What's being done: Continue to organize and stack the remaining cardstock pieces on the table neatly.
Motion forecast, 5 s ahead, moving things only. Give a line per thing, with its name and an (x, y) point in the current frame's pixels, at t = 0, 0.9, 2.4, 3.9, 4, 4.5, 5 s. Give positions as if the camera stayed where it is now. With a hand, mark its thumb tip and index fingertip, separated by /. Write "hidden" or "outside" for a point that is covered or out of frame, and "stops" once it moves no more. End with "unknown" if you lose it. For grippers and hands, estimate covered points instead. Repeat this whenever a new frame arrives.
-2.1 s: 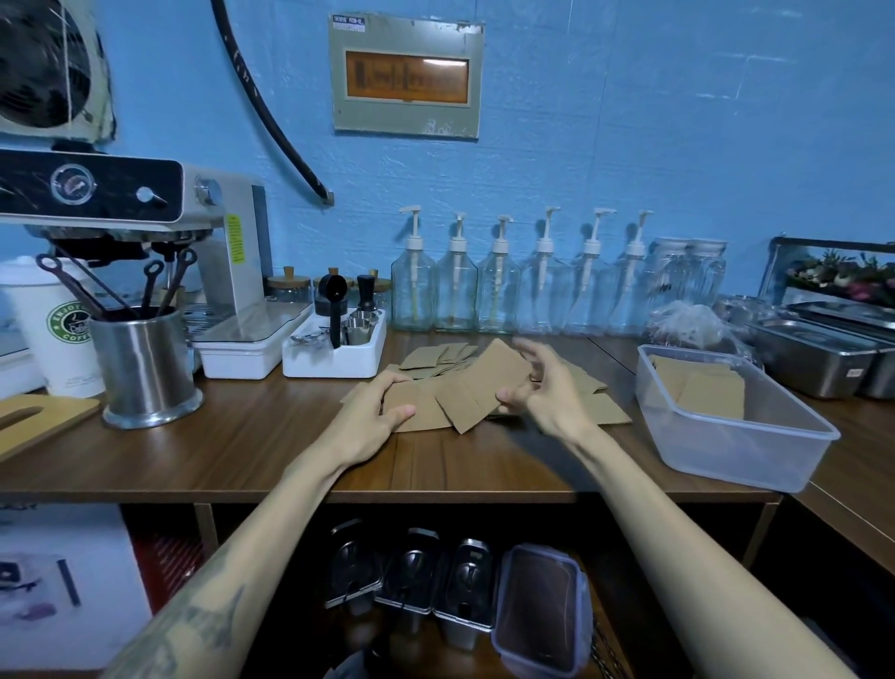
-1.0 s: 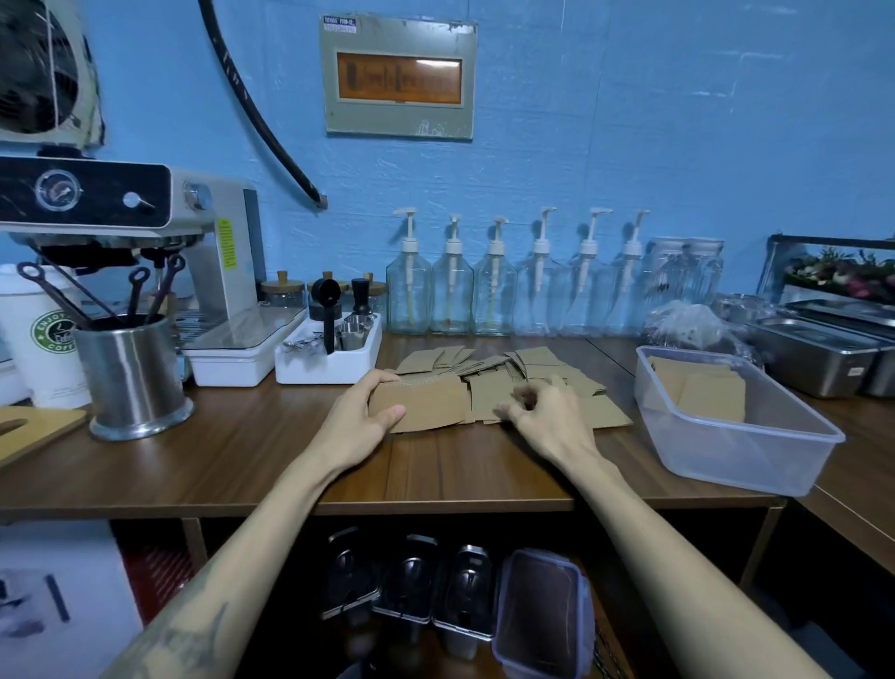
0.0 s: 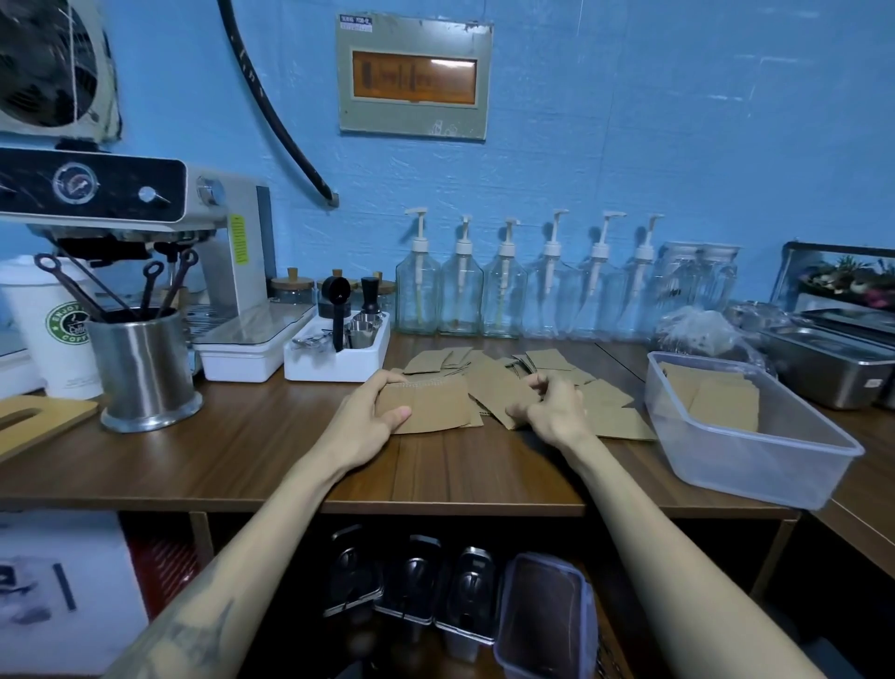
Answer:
stack of brown cardstock sleeves: (425, 405) (421, 402) (434, 407) (443, 413) stops
brown cardstock sleeve: (499, 389) (474, 416) hidden hidden hidden hidden hidden
brown cardstock sleeve: hidden hidden (508, 390) (459, 418) (450, 417) hidden hidden
left hand: (408, 407)/(411, 385) (410, 409)/(409, 386) (415, 414)/(411, 384) (429, 400)/(420, 384) (430, 414)/(420, 388) (417, 409)/(405, 364) (422, 403)/(412, 373)
right hand: (501, 410)/(518, 390) (478, 410)/(476, 386) (507, 407)/(531, 379) (486, 422)/(491, 420) (479, 420)/(490, 425) (466, 412)/(483, 367) (466, 419)/(456, 379)

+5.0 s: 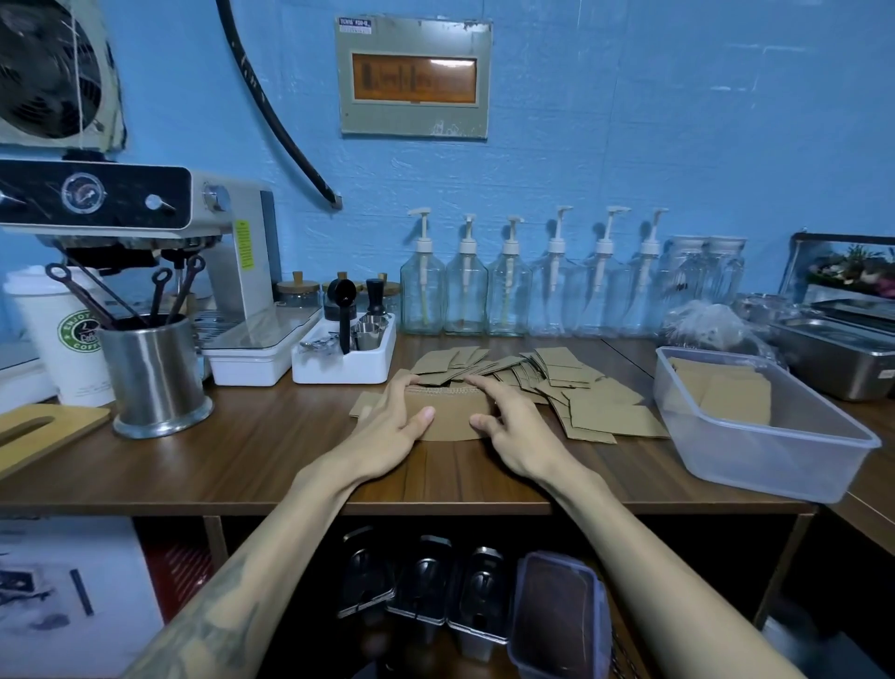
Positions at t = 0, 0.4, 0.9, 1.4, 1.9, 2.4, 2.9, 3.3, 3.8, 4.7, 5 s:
stack of brown cardstock sleeves: (447, 414) (462, 412) (481, 407) (482, 406) (479, 407) (463, 412) (461, 413) (458, 414) (499, 411) stops
brown cardstock sleeve: (369, 406) (369, 406) (385, 409) (363, 384) (408, 395) (441, 416) hidden hidden hidden hidden hidden
left hand: (431, 404)/(420, 373) (365, 387)/(365, 383) (385, 413)/(368, 380) (345, 373)/(336, 359) (398, 409)/(410, 371) (441, 424)/(407, 361) (448, 414)/(441, 379) (442, 420)/(437, 390) (397, 396)/(382, 374) (452, 361)/(423, 348) (446, 366)/(428, 342)
right hand: (475, 419)/(464, 379) (494, 419)/(478, 385) (509, 414)/(496, 382) (510, 416)/(498, 382) (507, 418)/(492, 381) (515, 430)/(479, 383) (484, 409)/(472, 377) (467, 410)/(469, 389) (509, 407)/(514, 390) stops

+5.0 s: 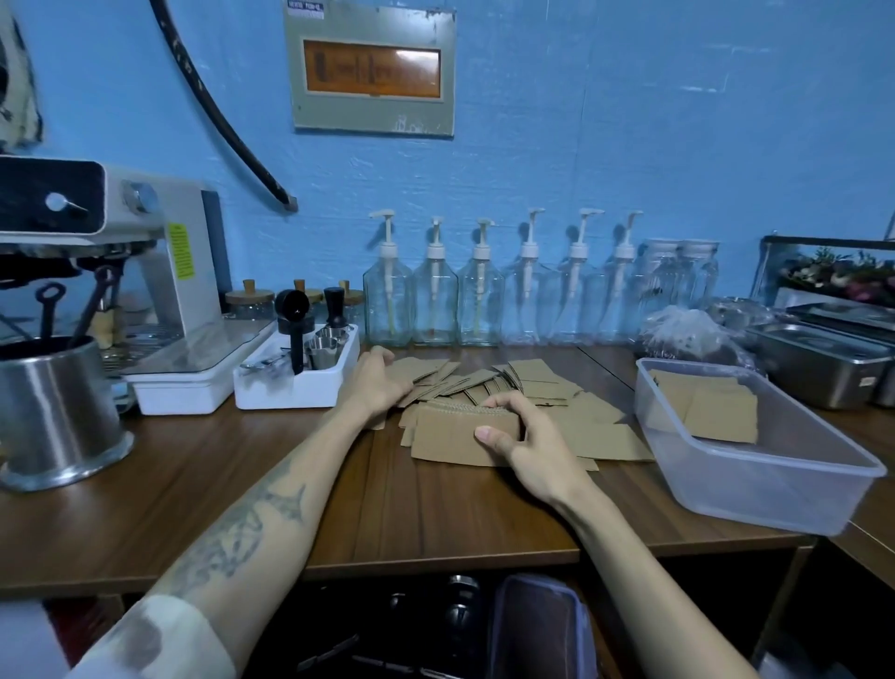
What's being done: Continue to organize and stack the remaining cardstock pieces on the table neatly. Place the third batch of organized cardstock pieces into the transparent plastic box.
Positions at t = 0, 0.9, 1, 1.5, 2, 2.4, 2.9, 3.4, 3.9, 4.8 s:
stack of brown cardstock sleeves: (466, 435) (465, 440) (465, 440) (468, 439) (452, 450) (457, 447) (530, 383) (726, 385) (719, 416) (714, 417)
brown cardstock sleeve: (410, 371) (346, 416) (354, 419) (388, 448) hidden hidden hidden hidden hidden hidden
left hand: (411, 384)/(392, 357) (331, 447)/(319, 387) (325, 426)/(302, 377) (378, 439)/(390, 419) (451, 457)/(413, 370) (445, 443)/(446, 412) (452, 445)/(449, 419) (627, 406)/(628, 421) (668, 397)/(656, 388) (667, 401)/(658, 381)
right hand: (478, 431)/(483, 410) (475, 432)/(481, 414) (477, 431)/(483, 413) (482, 433)/(479, 411) (471, 415)/(468, 419) (460, 435)/(457, 409) (534, 372)/(538, 356) (734, 362)/(746, 352) (718, 414)/(716, 396) (704, 419)/(693, 384)

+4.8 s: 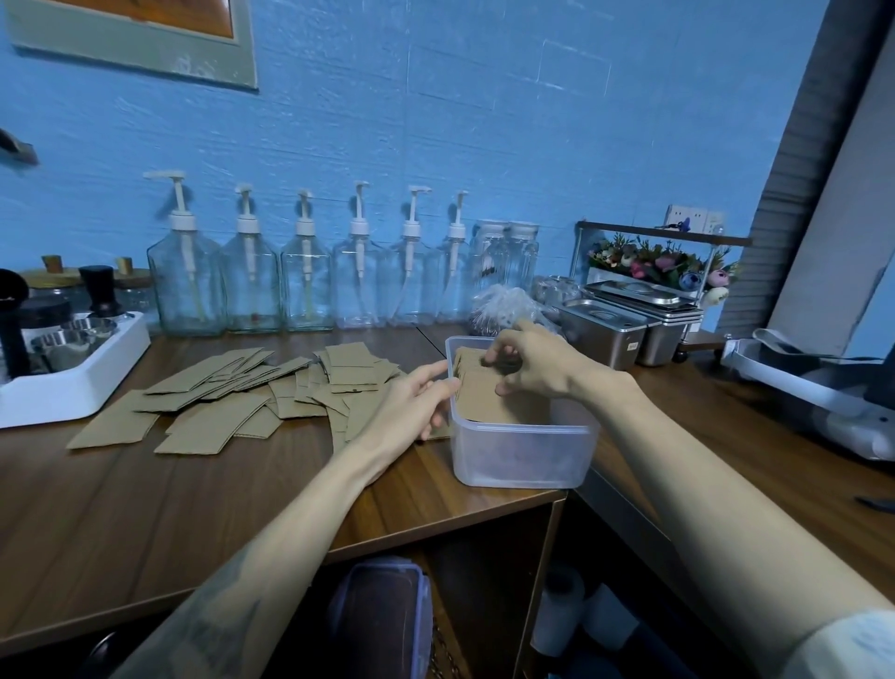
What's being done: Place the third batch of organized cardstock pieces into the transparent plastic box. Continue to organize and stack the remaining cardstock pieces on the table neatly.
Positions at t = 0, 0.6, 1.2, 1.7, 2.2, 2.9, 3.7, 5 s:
stack of brown cardstock sleeves: hidden hidden (392, 419) (381, 418) (370, 417) (200, 445) (196, 442) (189, 441)
brown cardstock sleeve: hidden hidden hidden hidden hidden hidden (367, 399) (330, 388)
left hand: (454, 379)/(453, 359) (453, 376)/(452, 360) (312, 392)/(332, 385) (195, 440)/(213, 442) (172, 437)/(191, 435) (186, 439)/(149, 461) (168, 444)/(153, 423) (156, 439)/(163, 416)
right hand: (495, 392)/(488, 360) (496, 391)/(486, 370) (437, 341)/(440, 334) (344, 424)/(356, 425) (340, 431)/(347, 395) (240, 430)/(227, 387) (357, 410)/(345, 402) (369, 393)/(376, 356)

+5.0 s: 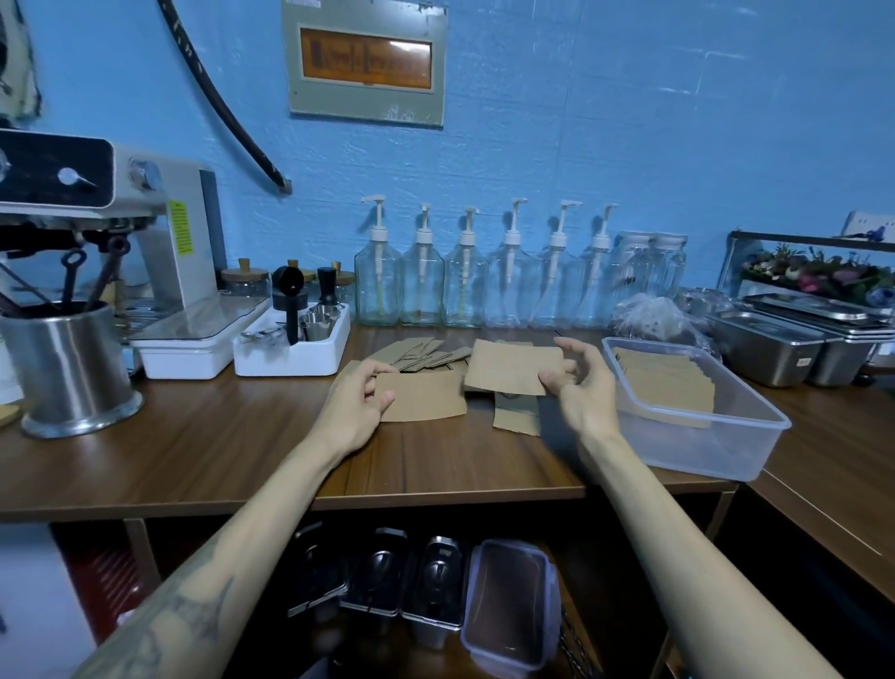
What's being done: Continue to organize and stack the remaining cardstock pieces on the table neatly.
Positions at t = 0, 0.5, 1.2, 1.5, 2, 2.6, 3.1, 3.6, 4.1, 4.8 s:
brown cardstock sleeve: (513, 368) (437, 400) hidden hidden hidden hidden hidden hidden hidden hidden
brown cardstock sleeve: hidden hidden (515, 357) (511, 354) (500, 357) (501, 372) (460, 399) (441, 401) hidden hidden
left hand: (392, 392)/(401, 376) (405, 379)/(413, 377) (405, 395)/(411, 374) (406, 391)/(408, 371) (407, 395)/(409, 375) (394, 394)/(398, 373) (428, 421)/(406, 376) (432, 413)/(410, 378) (407, 398)/(408, 383) (405, 393)/(404, 379)
right hand: (546, 375)/(554, 346) (462, 404)/(463, 382) (505, 361)/(506, 353) (484, 358)/(523, 354) (513, 366)/(509, 347) (518, 392)/(531, 370) (447, 380)/(435, 366) (455, 416)/(432, 366) (448, 398)/(434, 370) (511, 374)/(532, 367)

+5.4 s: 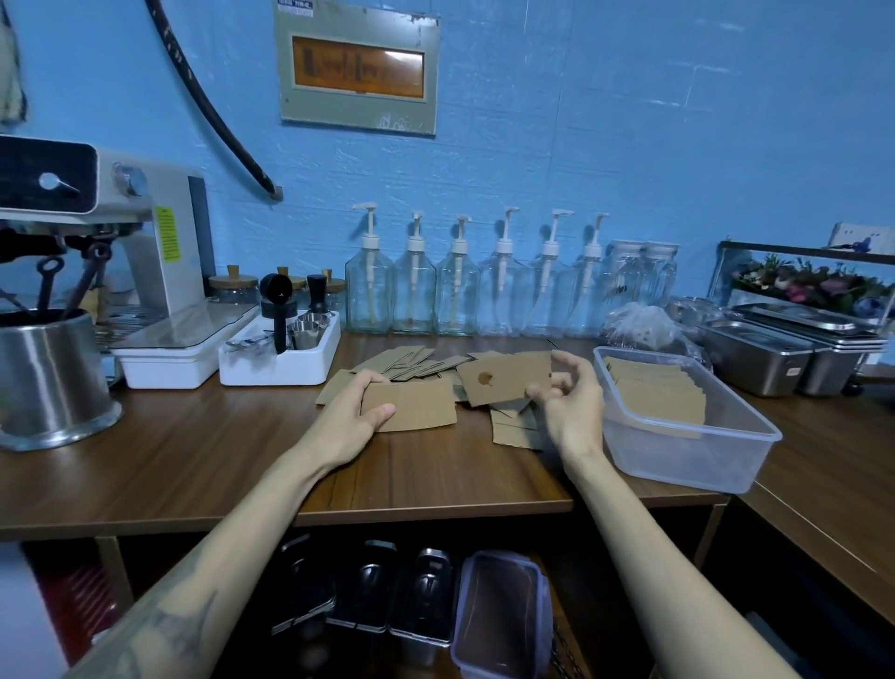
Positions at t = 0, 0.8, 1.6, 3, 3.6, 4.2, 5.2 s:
brown cardstock sleeve with a dark stain: (505, 378) (428, 411) (418, 410) (412, 406) hidden hidden hidden
brown cardstock sleeve: hidden hidden (505, 395) (498, 400) (421, 408) (413, 409) (411, 407)
brown cardstock sleeve: (517, 430) (517, 430) (517, 430) (517, 430) (517, 430) (517, 430) (507, 402)
left hand: (394, 404)/(392, 387) (400, 379)/(399, 389) (399, 408)/(395, 390) (392, 401)/(388, 386) (402, 409)/(397, 387) (401, 406)/(396, 386) (392, 403)/(387, 383)
right hand: (531, 390)/(550, 357) (468, 421)/(447, 370) (465, 386)/(462, 375) (532, 393)/(531, 377) (450, 413)/(454, 366) (443, 416)/(448, 365) (508, 402)/(513, 390)

